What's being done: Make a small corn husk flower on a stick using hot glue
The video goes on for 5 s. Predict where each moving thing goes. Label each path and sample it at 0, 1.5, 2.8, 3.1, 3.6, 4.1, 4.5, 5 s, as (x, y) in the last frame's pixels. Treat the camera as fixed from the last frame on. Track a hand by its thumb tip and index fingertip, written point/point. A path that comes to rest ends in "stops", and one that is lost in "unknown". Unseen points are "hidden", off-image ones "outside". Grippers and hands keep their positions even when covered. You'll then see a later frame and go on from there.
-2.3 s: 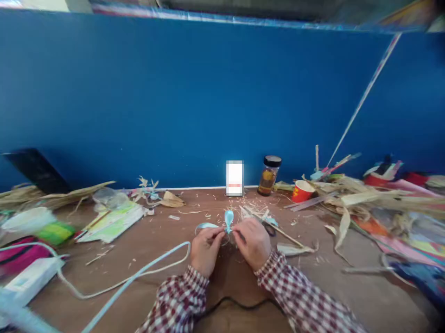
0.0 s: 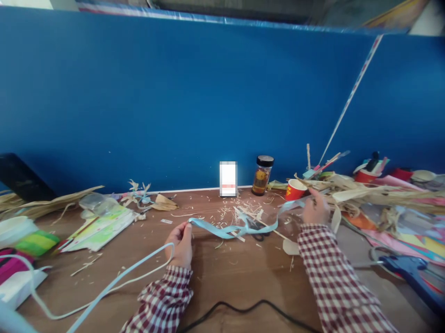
light blue ribbon: (243, 228) (263, 228) (299, 218) (297, 223) (299, 220) stops
small corn husk flower piece: (189, 224) (221, 240) (219, 238) (219, 239) (220, 237) (225, 241) stops
left hand: (190, 223)/(190, 221) (219, 239)/(224, 238) (217, 236)/(220, 235) (217, 236)/(220, 236) (219, 238)/(223, 238) (224, 243)/(228, 245) stops
right hand: (310, 198)/(309, 188) (226, 248)/(224, 243) (299, 215)/(289, 198) (283, 198)/(282, 192) (224, 245)/(220, 233) (228, 242)/(225, 241) (229, 240)/(227, 243) (230, 239)/(229, 244)

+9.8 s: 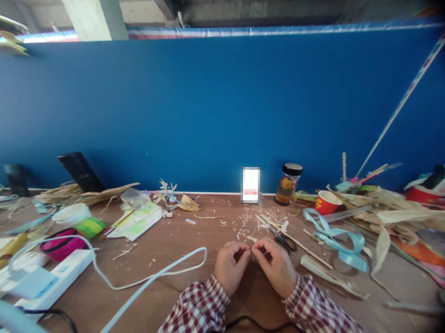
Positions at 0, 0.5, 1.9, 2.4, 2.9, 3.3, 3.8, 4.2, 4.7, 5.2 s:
long tapered corn husk piece: (325, 273) (325, 273) (325, 273) (325, 273) (325, 273) (325, 273) (325, 273) (325, 273) (320, 269) (314, 259)
left hand: (249, 252)/(252, 253) (248, 250)/(253, 252) (250, 251)/(254, 253) (249, 250)/(255, 252) (250, 251)/(254, 254) (250, 251)/(253, 254) (249, 252)/(253, 253) (246, 249)/(248, 249) (246, 248)/(246, 247) (244, 247)/(245, 245)
right hand: (256, 249)/(254, 253) (256, 249)/(254, 253) (256, 248)/(254, 253) (256, 249)/(254, 253) (256, 248)/(254, 252) (256, 248)/(254, 252) (257, 248)/(254, 251) (281, 227)/(278, 227) (318, 257)/(316, 255) (312, 249)/(314, 251)

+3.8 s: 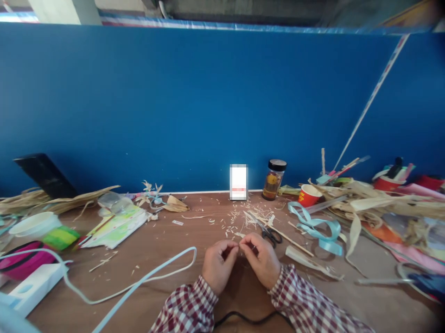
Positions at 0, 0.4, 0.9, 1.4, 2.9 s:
long tapered corn husk piece: (306, 262) (306, 262) (303, 258) (297, 249) (300, 247)
left hand: (237, 249)/(241, 250) (234, 246)/(236, 246) (234, 245)/(234, 244) (232, 245)/(233, 242) (229, 242)/(231, 244)
right hand: (244, 244)/(241, 247) (266, 222)/(264, 222) (301, 247)/(299, 245) (296, 240)/(297, 241) (283, 279)/(275, 271)

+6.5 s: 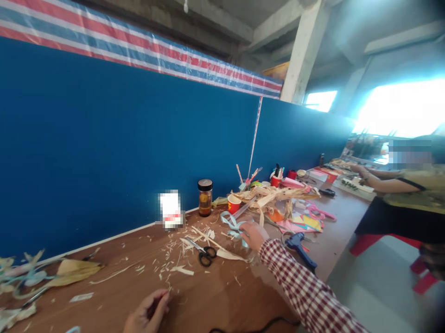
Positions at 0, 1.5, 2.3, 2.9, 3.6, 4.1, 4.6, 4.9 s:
small corn husk flower piece: (169, 293) (147, 290) (140, 291) (134, 295) (135, 294) (140, 292) stops
thin corn husk strand: hidden (165, 282) (149, 279) (137, 266) (128, 258) stops
left hand: (170, 299)/(170, 293) (148, 292)/(151, 286) (141, 291)/(147, 288) (137, 292)/(142, 289) (137, 291)/(142, 288) (141, 291)/(144, 288) stops
right hand: (242, 233)/(240, 229) (175, 275)/(175, 271) (153, 269)/(152, 272) (141, 254)/(141, 258) (143, 239)/(142, 240) (198, 284)/(195, 280) (199, 276)/(194, 274) (199, 279)/(193, 274)

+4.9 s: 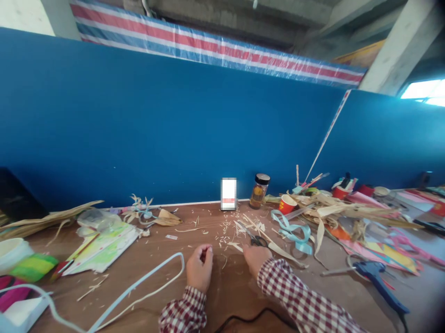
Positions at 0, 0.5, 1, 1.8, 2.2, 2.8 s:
right hand: (253, 259)/(246, 253) (253, 257)/(247, 251) (215, 254)/(212, 253) (242, 251)/(243, 252) (244, 246)/(243, 249) (287, 250)/(283, 248)

